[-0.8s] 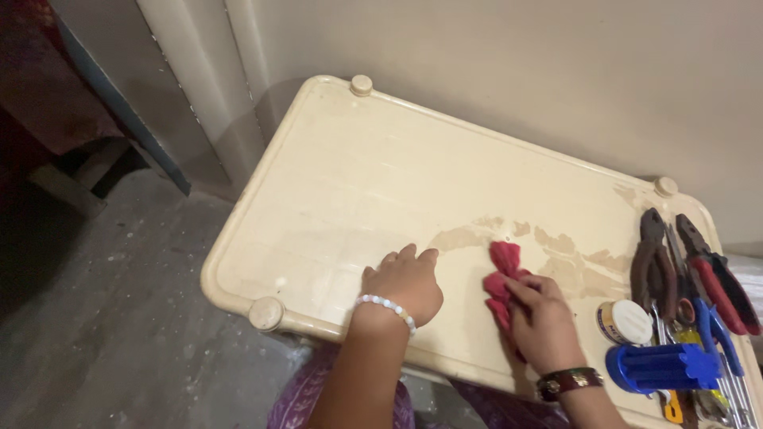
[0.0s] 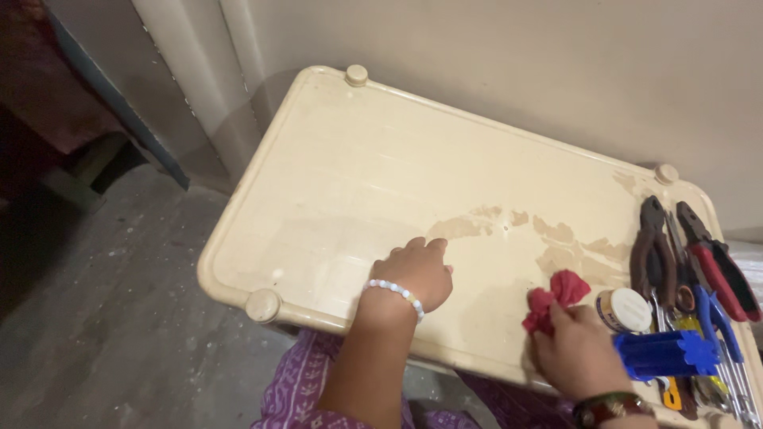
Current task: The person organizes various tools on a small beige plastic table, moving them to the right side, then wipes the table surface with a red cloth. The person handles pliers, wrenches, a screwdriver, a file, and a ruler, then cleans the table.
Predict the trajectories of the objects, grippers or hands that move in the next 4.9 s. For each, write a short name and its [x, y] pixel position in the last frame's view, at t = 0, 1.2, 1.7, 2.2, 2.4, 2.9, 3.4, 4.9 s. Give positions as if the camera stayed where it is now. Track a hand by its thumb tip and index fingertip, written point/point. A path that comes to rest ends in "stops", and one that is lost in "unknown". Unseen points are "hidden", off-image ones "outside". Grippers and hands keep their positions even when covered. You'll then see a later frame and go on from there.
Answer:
red cloth: [554, 302] [556, 331] [463, 278] [449, 226] [470, 182] [495, 131] [453, 118] [429, 103]
left hand: [446, 267]/[438, 245] [424, 263]/[414, 241] [416, 255]/[405, 231] [404, 238]/[396, 205] [403, 240]/[399, 208] [411, 242]/[404, 219] [405, 238]/[403, 223] [402, 238]/[398, 224]
right hand: [537, 335]/[551, 307] [559, 357]/[557, 322] [481, 314]/[467, 279] [477, 251]/[458, 219] [473, 212]/[462, 181] [490, 148]/[494, 123] [459, 136]/[452, 113] [435, 120]/[425, 105]

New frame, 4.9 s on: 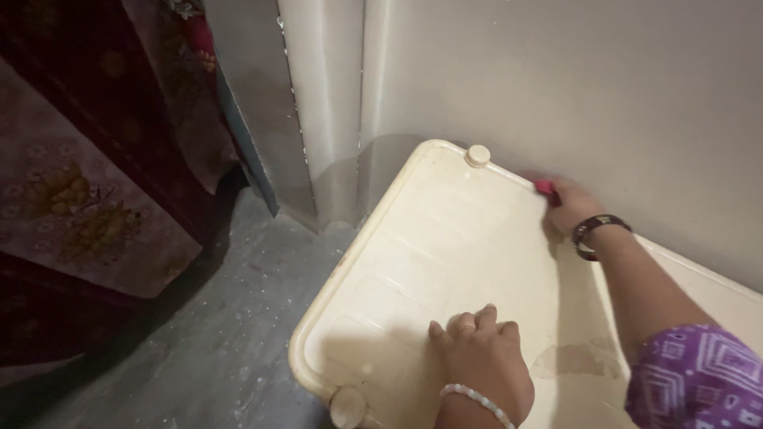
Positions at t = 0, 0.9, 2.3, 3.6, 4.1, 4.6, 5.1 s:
red cloth: [547, 191] [470, 149] [582, 218] [447, 156] [418, 183] [396, 203] [509, 184]
left hand: [510, 358]/[503, 334] [534, 368]/[510, 332] [540, 364]/[519, 335] [551, 391]/[527, 347] [549, 393]/[527, 343] stops
right hand: [552, 211]/[542, 192] [475, 128]/[470, 130] [574, 240]/[573, 213] [463, 187]/[451, 152] [451, 199]/[425, 170] [434, 223]/[397, 200] [496, 213]/[511, 180]

